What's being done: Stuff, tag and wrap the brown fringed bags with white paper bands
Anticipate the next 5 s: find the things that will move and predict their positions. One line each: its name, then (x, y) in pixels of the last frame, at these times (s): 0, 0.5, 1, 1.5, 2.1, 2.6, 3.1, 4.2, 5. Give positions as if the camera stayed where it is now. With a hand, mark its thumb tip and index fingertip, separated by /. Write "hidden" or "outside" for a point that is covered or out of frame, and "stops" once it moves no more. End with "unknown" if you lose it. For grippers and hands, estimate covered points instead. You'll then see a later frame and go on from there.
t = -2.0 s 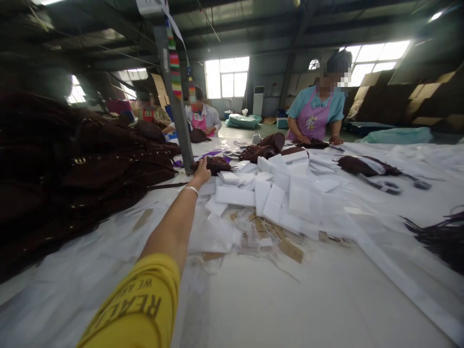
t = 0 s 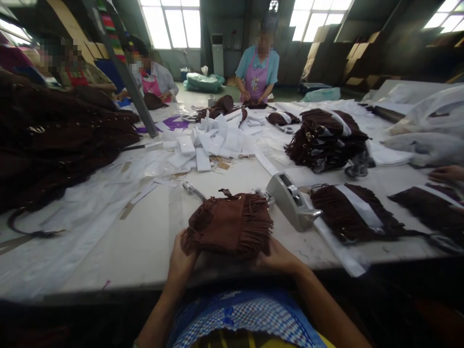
brown fringed drawstring bag: (229, 226) (233, 230) (233, 233) (232, 241) (230, 241) (232, 239) (232, 240) (233, 236) (227, 248)
left hand: (203, 241)/(190, 231) (212, 242)/(205, 232) (230, 255)/(241, 245) (231, 235)/(235, 236) (235, 212)/(229, 219) (237, 211)/(235, 221) (237, 211)/(236, 221) (232, 211)/(239, 212) (247, 216)/(251, 220)
right hand: (253, 257)/(247, 233) (250, 235)/(250, 244) (264, 240)/(268, 251) (243, 272)/(239, 272) (252, 231)/(253, 232) (250, 219)/(245, 215) (257, 211)/(251, 210) (262, 207)/(258, 203) (249, 230)/(253, 244)

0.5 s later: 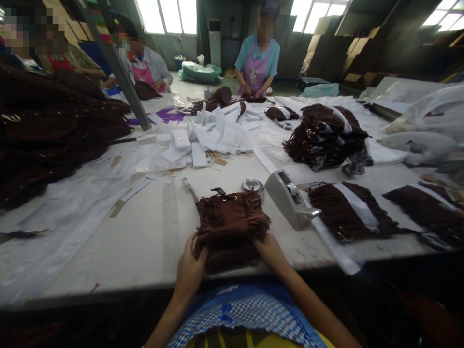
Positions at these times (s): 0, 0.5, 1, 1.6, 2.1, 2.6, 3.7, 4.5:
brown fringed drawstring bag: (231, 228) (231, 232) (229, 241) (228, 241) (230, 239) (230, 239) (231, 236) (225, 248)
left hand: (209, 241)/(201, 230) (227, 255)/(239, 245) (229, 235)/(233, 236) (233, 211)/(227, 217) (235, 210)/(233, 220) (235, 210)/(234, 219) (230, 210)/(237, 211) (245, 215)/(250, 219)
right hand: (248, 234)/(248, 243) (263, 240)/(267, 250) (241, 272)/(236, 272) (250, 229)/(251, 230) (248, 218)/(243, 213) (255, 209)/(250, 208) (261, 206)/(257, 201) (247, 230)/(252, 244)

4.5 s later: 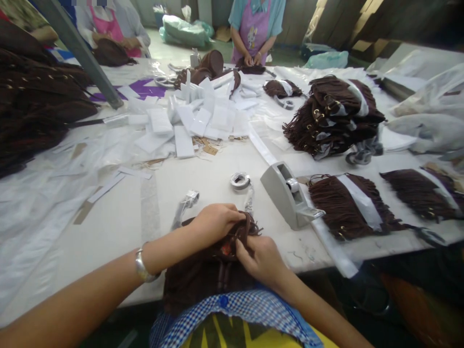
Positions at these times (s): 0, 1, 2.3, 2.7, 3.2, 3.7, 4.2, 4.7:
brown fringed drawstring bag: (212, 266) (215, 261) (221, 266) (221, 258) (219, 254) (220, 252) (212, 254) (207, 253)
left hand: (237, 224)/(242, 226) (227, 221)/(226, 220) (217, 214)/(215, 217) (197, 225)/(197, 224) (197, 226)/(196, 227) (188, 220)/(189, 224) (178, 218)/(185, 216) (170, 251)/(176, 250)
right hand: (239, 242)/(244, 257) (244, 248)/(253, 265) (258, 266)/(268, 287) (256, 248)/(268, 270) (233, 209)/(234, 211) (238, 207)/(236, 210) (195, 245)/(202, 231) (196, 270)/(198, 271)

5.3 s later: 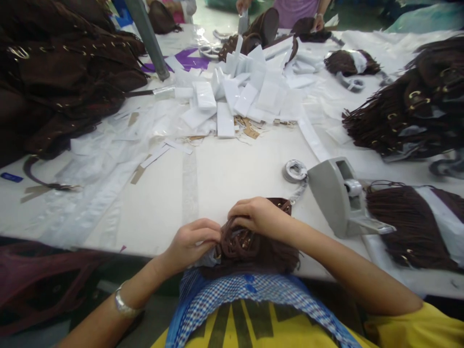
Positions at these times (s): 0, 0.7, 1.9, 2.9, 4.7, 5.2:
brown fringed drawstring bag: (255, 242) (257, 236) (241, 238) (241, 240) (245, 206) (244, 230)
small white wrapping paper: hidden hidden hidden hidden (274, 86) (275, 148)
left hand: (216, 239)/(220, 243) (222, 237)/(227, 232) (228, 224)/(244, 210) (236, 223)/(245, 201) unknown
right hand: (232, 221)/(227, 222) (232, 253)/(236, 258) (260, 250)/(253, 226) (270, 217)/(263, 204) (266, 103)/(269, 97) (276, 157)/(266, 152)

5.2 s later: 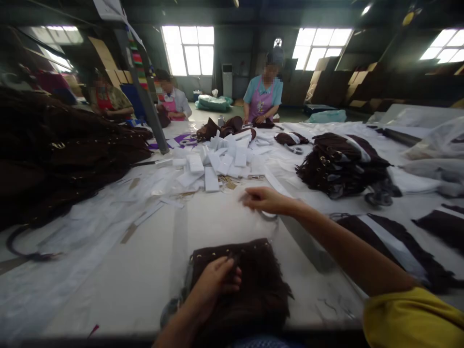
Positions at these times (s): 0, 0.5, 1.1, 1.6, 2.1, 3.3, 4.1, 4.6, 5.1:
brown fringed drawstring bag: (238, 285) (228, 286) (232, 296) (234, 300) (237, 305) stops
small white wrapping paper: (245, 196) (255, 308) (255, 320) (255, 314) (260, 314) (247, 315) (234, 309) (239, 295) (235, 309)
left hand: (236, 259)/(237, 266) (240, 261)/(240, 264) (247, 262)/(242, 277) (252, 291)/(252, 307) (258, 298)/(257, 320) (244, 290)/(240, 282) (232, 292)/(230, 281) (235, 303)/(238, 278) (230, 299)/(226, 276)
right hand: (246, 202)/(240, 200) (256, 289)/(254, 277) (257, 302)/(260, 308) (258, 291)/(257, 312) (260, 285)/(255, 304) (265, 290)/(252, 294) (241, 292)/(243, 303) (241, 291)/(245, 303) (242, 289)/(240, 300)

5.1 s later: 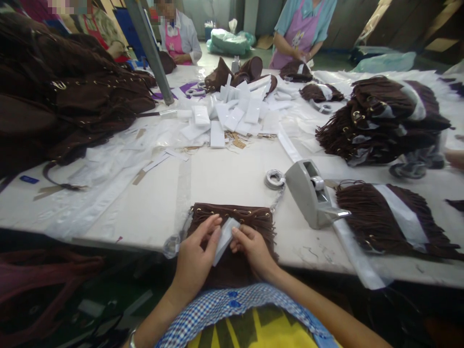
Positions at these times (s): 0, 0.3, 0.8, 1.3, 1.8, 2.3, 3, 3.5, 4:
piece of clear tape: hidden hidden hidden (348, 204) (340, 222) (233, 231) stops
left hand: (221, 234)/(220, 218) (232, 236)/(230, 231) (230, 236)/(227, 230) (230, 239)/(226, 229) (233, 238)/(228, 228) (234, 241)/(232, 231) (231, 239)/(233, 235) (233, 239)/(233, 231) (237, 238)/(233, 230)
right hand: (233, 228)/(231, 236) (234, 228)/(230, 235) (331, 203)/(329, 199) (370, 202)/(360, 206) (338, 225)/(337, 228) (233, 231)/(236, 240) (235, 234)/(236, 241) (239, 242)/(238, 248) (226, 260)/(230, 269)

